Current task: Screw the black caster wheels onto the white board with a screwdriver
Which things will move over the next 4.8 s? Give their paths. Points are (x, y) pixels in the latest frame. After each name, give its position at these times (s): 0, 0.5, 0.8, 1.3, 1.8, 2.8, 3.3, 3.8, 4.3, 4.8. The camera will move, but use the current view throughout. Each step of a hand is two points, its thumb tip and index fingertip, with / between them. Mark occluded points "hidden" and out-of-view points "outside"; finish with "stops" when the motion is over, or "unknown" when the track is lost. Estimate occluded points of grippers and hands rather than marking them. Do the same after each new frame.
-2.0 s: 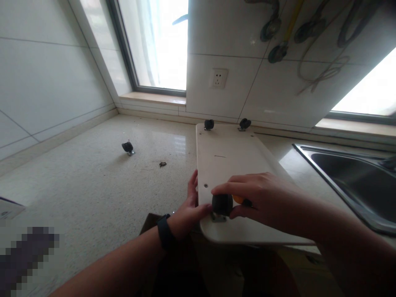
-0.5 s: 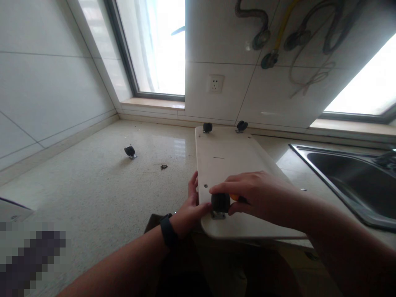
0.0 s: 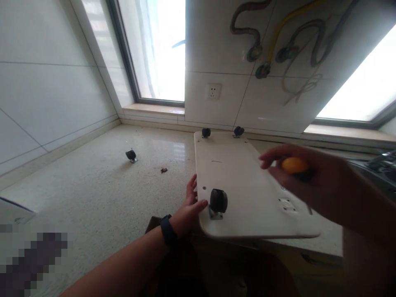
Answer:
orange and black screwdriver: (295, 167) (322, 182) (291, 170) (286, 183) (273, 189) (271, 187) (272, 188) (274, 191) stops
small metal screw: hidden hidden hidden hidden (181, 165) (210, 171) (213, 173) stops
left hand: (206, 198)/(197, 174) (163, 170)/(162, 165) (159, 170)/(160, 169) (163, 171)/(162, 172) (180, 165)/(179, 168) (201, 176)/(207, 168) (204, 180)/(210, 169) stops
right hand: (267, 166)/(262, 162) (355, 158)/(346, 161) (330, 174)/(323, 173) (321, 180)/(318, 179) (309, 182)/(304, 182) (331, 187)/(308, 187) (331, 191)/(312, 191) (329, 198)/(310, 194) (325, 199)/(310, 194) (329, 201)/(311, 195)

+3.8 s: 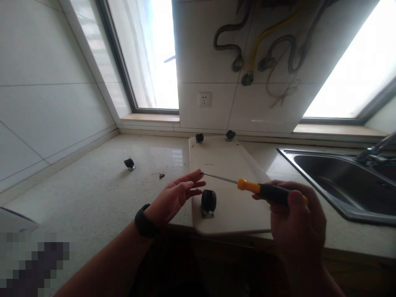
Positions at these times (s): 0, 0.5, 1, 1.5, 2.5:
right hand: (292, 189)/(280, 188) (289, 191)/(279, 188) (294, 192)/(281, 188) (299, 193)/(286, 189) (296, 191)/(287, 190)

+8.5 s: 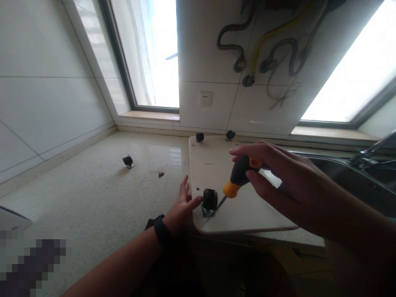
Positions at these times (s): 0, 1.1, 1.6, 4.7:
right hand: (249, 176)/(231, 155) (253, 185)/(237, 164) (253, 182)/(236, 163) (230, 172)/(234, 155)

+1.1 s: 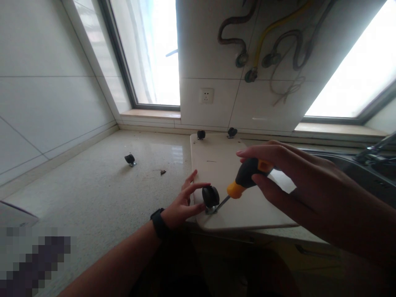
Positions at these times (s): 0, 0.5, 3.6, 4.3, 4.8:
orange and black screwdriver: (240, 183) (240, 184) (236, 179) (229, 180) (231, 183)
small metal screw: (215, 210) (215, 209) (213, 209) (213, 215) (213, 218)
left hand: (207, 209)/(208, 186) (207, 215)/(210, 192) (209, 206)/(191, 179) stops
right hand: (256, 181)/(240, 161) (256, 179)/(238, 160) (233, 169)/(236, 152) (241, 172)/(225, 142) (239, 170)/(227, 148)

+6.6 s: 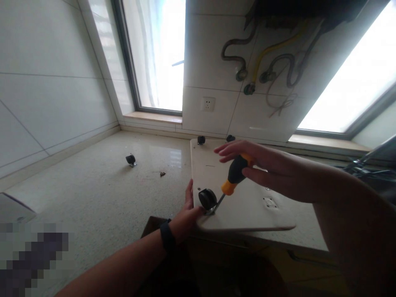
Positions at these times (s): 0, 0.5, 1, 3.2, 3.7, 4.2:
orange and black screwdriver: (232, 181) (230, 178) (231, 181) (231, 186) (267, 171) hidden
right hand: (236, 171)/(219, 156) (230, 163)/(224, 154) (223, 161)/(239, 161) (224, 173)/(244, 171) (279, 151)/(274, 151) unknown

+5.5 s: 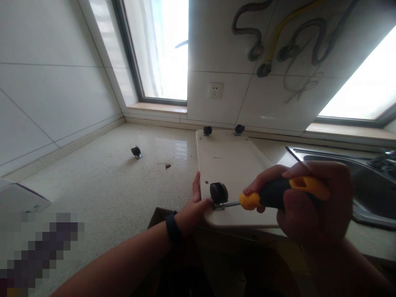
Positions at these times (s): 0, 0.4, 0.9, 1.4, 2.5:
orange and black screwdriver: (266, 196) (257, 192) (230, 176) (214, 164) (216, 162)
black caster wheel: (218, 194) (219, 194) (222, 198) (225, 201) (225, 202)
right hand: (278, 195)/(292, 175) (262, 187)/(276, 173) (224, 152)/(234, 148) (205, 134)/(211, 138) (210, 133)/(212, 138)

